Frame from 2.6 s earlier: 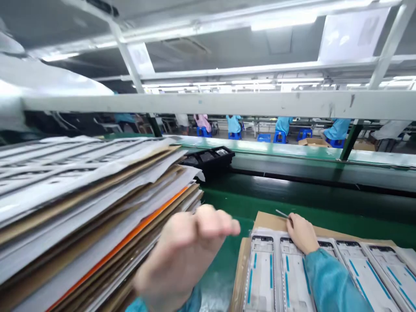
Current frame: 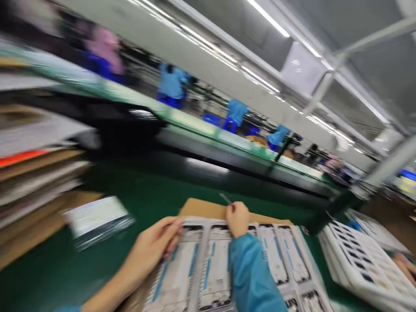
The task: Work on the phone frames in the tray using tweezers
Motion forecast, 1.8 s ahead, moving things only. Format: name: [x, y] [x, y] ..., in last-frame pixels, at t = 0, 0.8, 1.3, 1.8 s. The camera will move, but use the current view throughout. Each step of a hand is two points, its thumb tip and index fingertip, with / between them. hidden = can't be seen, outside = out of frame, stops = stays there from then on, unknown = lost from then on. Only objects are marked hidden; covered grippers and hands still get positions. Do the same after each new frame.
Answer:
metal tweezers: [228, 202] [211, 208] [207, 212] [209, 211]
left hand: [181, 223]/[178, 232] [167, 217]/[170, 225] [169, 219]/[167, 230] [168, 216]/[167, 229]
right hand: [230, 207]/[230, 211] [196, 213]/[198, 211] [192, 216]/[194, 215] [194, 217]/[196, 216]

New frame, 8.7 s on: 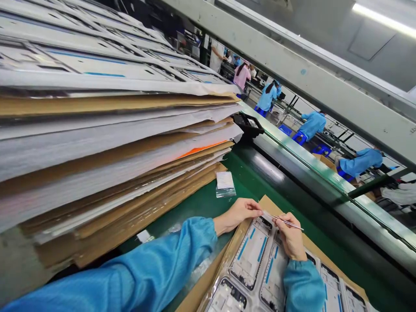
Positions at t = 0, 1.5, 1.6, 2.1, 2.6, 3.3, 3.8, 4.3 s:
left hand: [262, 214]/[261, 211] [256, 211]/[255, 213] [255, 215]/[255, 215] [257, 217]/[258, 208] [258, 226]/[261, 212] [258, 226]/[260, 216] [260, 218]/[261, 217] [260, 217]/[259, 222]
right hand: [276, 221]/[280, 221] [285, 215]/[287, 217] [286, 215]/[287, 216] [285, 216]/[286, 217] [274, 222]/[277, 227] stops

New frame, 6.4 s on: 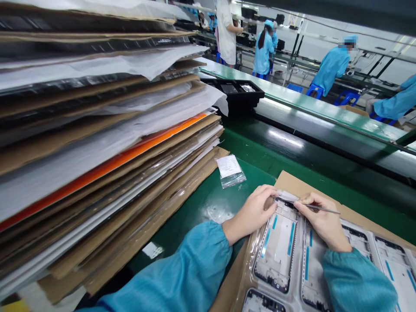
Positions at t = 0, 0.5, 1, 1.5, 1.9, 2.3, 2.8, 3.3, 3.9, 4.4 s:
metal tweezers: [314, 207] [311, 211] [307, 209] [319, 206] [313, 206] [311, 207] [307, 209] stops
right hand: [295, 203]/[301, 209] [293, 205]/[299, 213] [294, 204]/[299, 212] [304, 201]/[309, 207] [298, 203]/[303, 208] [298, 203]/[302, 208] [297, 206]/[299, 212] [294, 205]/[297, 212] stops

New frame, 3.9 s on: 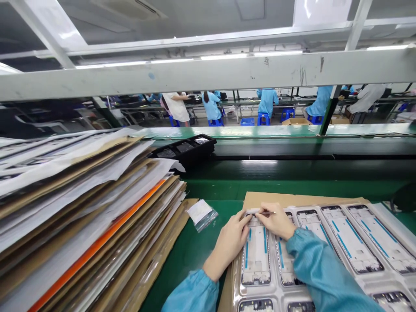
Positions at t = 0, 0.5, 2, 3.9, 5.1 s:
metal tweezers: [266, 212] [266, 213] [283, 197] hidden hidden
right hand: [258, 214]/[262, 218] [258, 214]/[262, 218] [274, 193]/[275, 197] unknown

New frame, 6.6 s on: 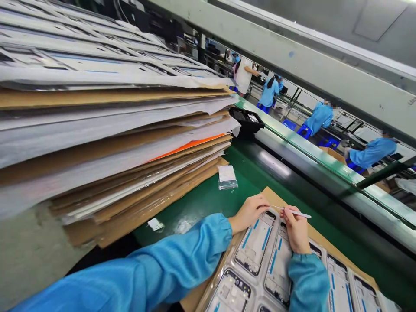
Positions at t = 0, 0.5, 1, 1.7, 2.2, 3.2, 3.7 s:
left hand: [270, 209]/[272, 209] [268, 209]/[271, 198] [268, 209]/[271, 199] [266, 208]/[271, 196] [266, 208]/[271, 196] unknown
right hand: [286, 211]/[285, 209] [283, 215]/[284, 211] [285, 215]/[285, 213] [281, 216]/[281, 213] [281, 216]/[281, 213] [279, 222]/[280, 215] [280, 221]/[282, 217]

